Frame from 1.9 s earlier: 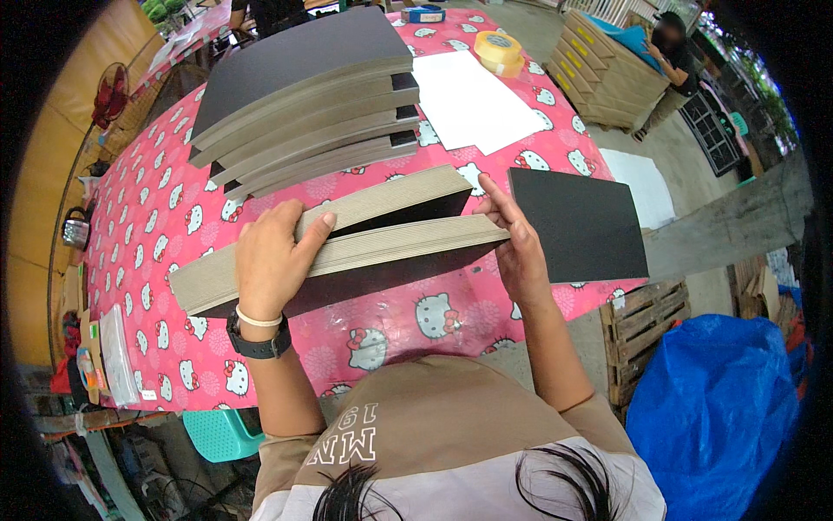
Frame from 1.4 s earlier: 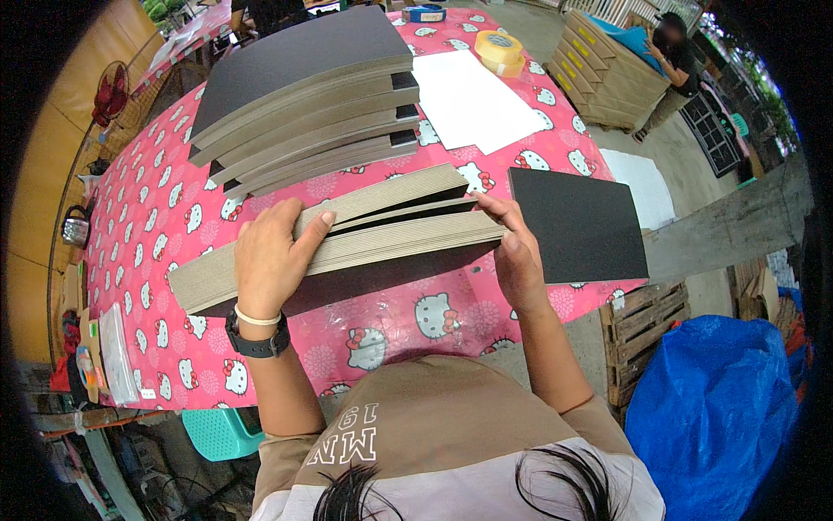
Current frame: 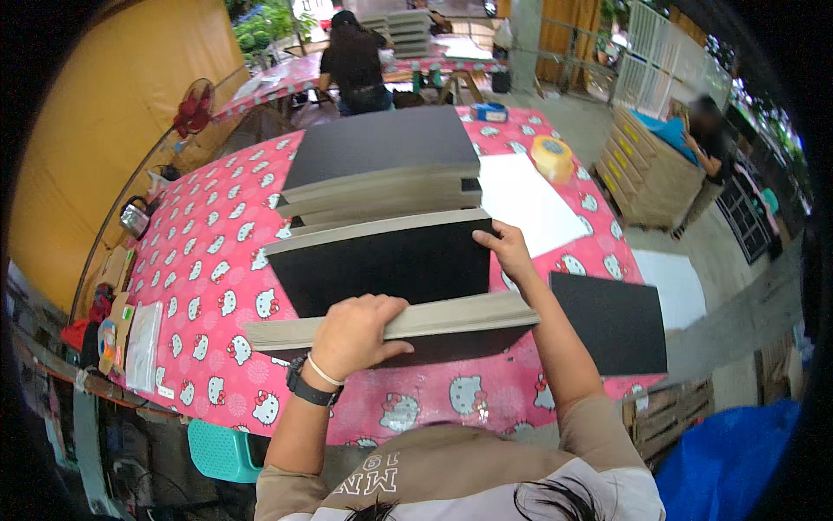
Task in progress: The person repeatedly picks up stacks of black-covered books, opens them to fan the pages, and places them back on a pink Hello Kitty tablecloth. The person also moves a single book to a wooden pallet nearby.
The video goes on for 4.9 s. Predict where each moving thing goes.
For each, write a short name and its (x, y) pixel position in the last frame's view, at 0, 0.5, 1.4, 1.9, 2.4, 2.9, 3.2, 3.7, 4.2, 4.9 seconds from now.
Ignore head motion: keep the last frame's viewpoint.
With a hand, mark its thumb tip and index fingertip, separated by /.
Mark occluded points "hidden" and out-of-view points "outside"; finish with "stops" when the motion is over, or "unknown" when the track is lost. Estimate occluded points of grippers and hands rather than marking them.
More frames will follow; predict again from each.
thick stack of black boards: (397, 332) (392, 332) (364, 250) (372, 145) (365, 143) stops
thick stack of black boards: (380, 260) (402, 258) (402, 258) (402, 258) (402, 258) (402, 258) (415, 263) (586, 318) (611, 328) (482, 316)
left hand: (406, 347)/(400, 308) (383, 353)/(364, 287) (268, 254)/(272, 250) (299, 138)/(294, 154) (277, 159)/(285, 166) (244, 198)/(256, 194) (330, 291)/(326, 283) (525, 328)/(499, 321) (563, 334)/(538, 303) (382, 337)/(363, 303)
right hand: (472, 233)/(471, 233) (526, 291)/(519, 250) (488, 226)/(494, 215) (439, 115)/(461, 118) (450, 171)/(468, 153) (500, 184)/(519, 172) (484, 278)/(498, 261) (645, 315)/(652, 315) (659, 299)/(653, 308) (608, 327)/(622, 297)

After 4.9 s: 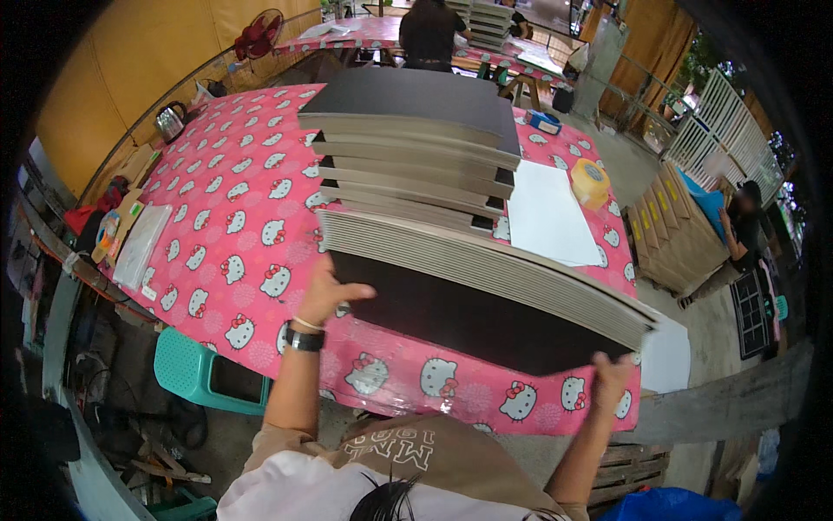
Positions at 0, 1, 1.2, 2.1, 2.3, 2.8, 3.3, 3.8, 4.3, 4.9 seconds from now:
thick stack of black boards: (475, 297) (387, 291) (390, 294) (413, 281) (416, 284) (414, 285) (415, 284) (412, 285) (411, 291) (412, 293)
left hand: (370, 292)/(362, 254) (262, 297)/(248, 264) (337, 263)/(321, 218) (375, 272)/(338, 262) (374, 271)/(335, 264) (375, 270)/(336, 260) (374, 269)/(334, 262) (374, 269)/(336, 261) (371, 262)/(341, 257) (369, 262)/(336, 257)
right hand: (591, 356)/(613, 332) (491, 319)/(490, 302) (491, 320)/(492, 304) (511, 332)/(534, 300) (516, 330)/(531, 297) (525, 334)/(535, 296) (526, 331)/(526, 293) (520, 330)/(524, 291) (520, 327)/(523, 292) (509, 330)/(522, 290)

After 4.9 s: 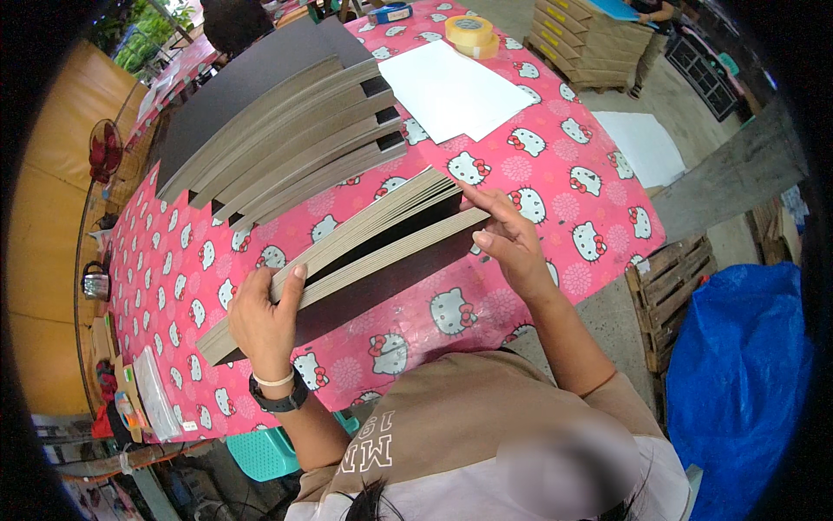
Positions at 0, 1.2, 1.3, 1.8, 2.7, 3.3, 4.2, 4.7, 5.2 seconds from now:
right hand: (477, 238)/(464, 185) (478, 216)/(456, 174) (477, 217)/(455, 174) (472, 228)/(456, 188) (468, 233)/(454, 178) (470, 234)/(453, 187) (468, 228)/(457, 184) (469, 228)/(452, 176) (472, 220)/(455, 169)

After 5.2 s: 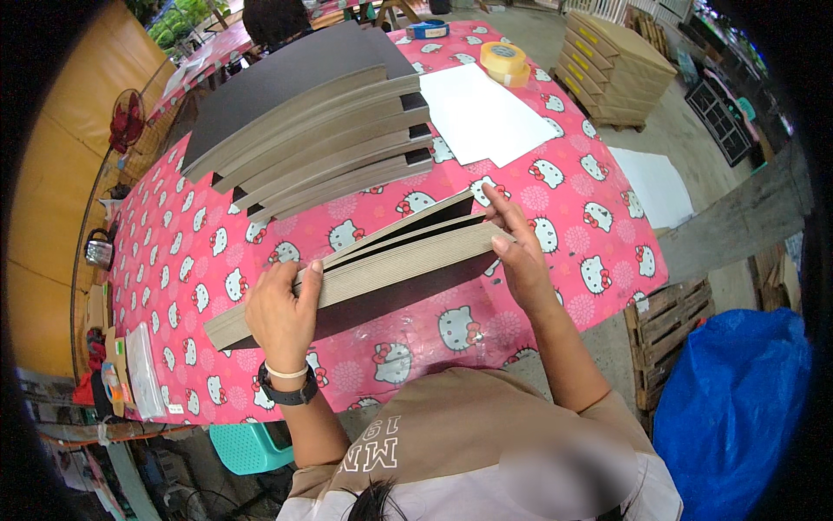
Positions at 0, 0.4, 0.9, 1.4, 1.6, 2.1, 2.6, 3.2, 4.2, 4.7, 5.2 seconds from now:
thick stack of black boards: (364, 281) (365, 281) (362, 281) (371, 278) (370, 275) (351, 292) (374, 270) (287, 66) stops
thin stack of black boards: (397, 224) (398, 226) (395, 226) (386, 196) (573, 201) (592, 260) stops
left hand: (315, 266)/(299, 281) (316, 266)/(299, 283) (312, 267)/(297, 284) (347, 321)/(311, 267) (342, 316)/(307, 277) (338, 327)/(303, 278) (310, 335)/(274, 319) (222, 82)/(215, 98) (190, 126)/(208, 126) (259, 274)/(252, 270) (287, 248)/(269, 234)
right hand: (497, 242)/(483, 193) (499, 239)/(476, 201) (491, 220)/(472, 209) (495, 186)/(498, 179) (647, 236)/(644, 229) (542, 267)/(567, 222) (467, 259)/(469, 236) (375, 20)/(394, 21) (396, 35)/(403, 37) (456, 197)/(452, 185) (453, 213)/(450, 203)

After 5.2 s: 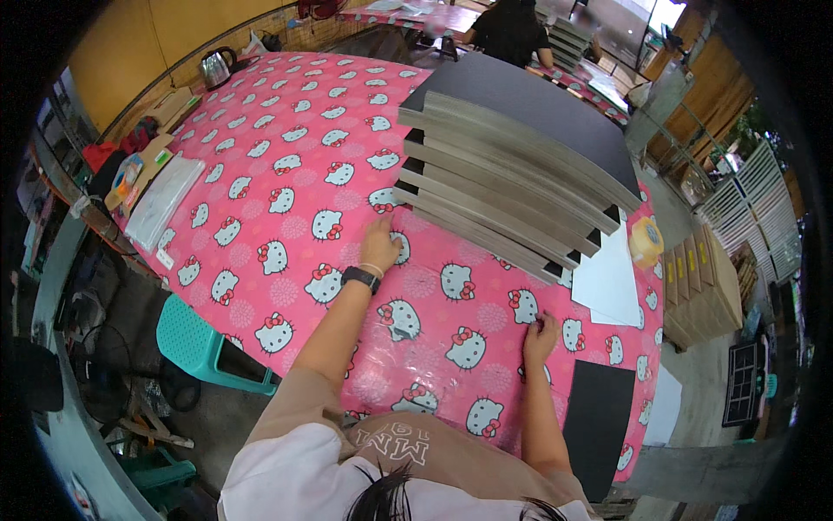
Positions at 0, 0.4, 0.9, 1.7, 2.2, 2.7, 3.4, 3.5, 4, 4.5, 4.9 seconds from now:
thin stack of black boards: (599, 427) (599, 427) (599, 427) (599, 427) (592, 412) (602, 378) (602, 378) (602, 378) (602, 378) hidden hidden
left hand: (395, 239)/(391, 214) (400, 208)/(399, 176) (400, 150)/(403, 112) (440, 117)/(445, 86) (559, 395)/(577, 373) (565, 375)/(570, 366) outside outside outside outside outside
right hand: (534, 325)/(539, 316) (536, 324)/(539, 317) (540, 335)/(544, 326) (559, 505)/(561, 501) (547, 455)/(548, 458) (517, 505)/(523, 498) outside outside outside outside outside

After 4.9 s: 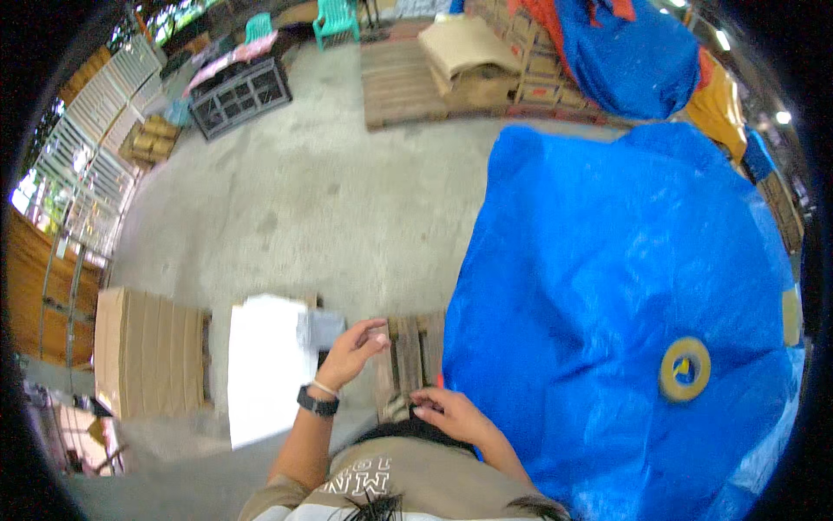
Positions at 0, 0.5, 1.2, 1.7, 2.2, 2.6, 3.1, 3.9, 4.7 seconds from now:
left hand: (388, 341)/(391, 328) (446, 124)/(472, 117) (538, 59)/(549, 74) (611, 67)/(615, 78) (693, 125)/(701, 126) (719, 135)/(723, 141) (736, 148)/(741, 152) (722, 115)/(722, 115) (671, 67)/(669, 68)
right hand: (418, 410)/(415, 395) (449, 136)/(453, 118) (534, 64)/(532, 64) (609, 67)/(604, 71) (694, 120)/(701, 130) (723, 135)/(722, 140) (743, 150)/(740, 151) (724, 114)/(717, 112) (679, 72)/(677, 72)

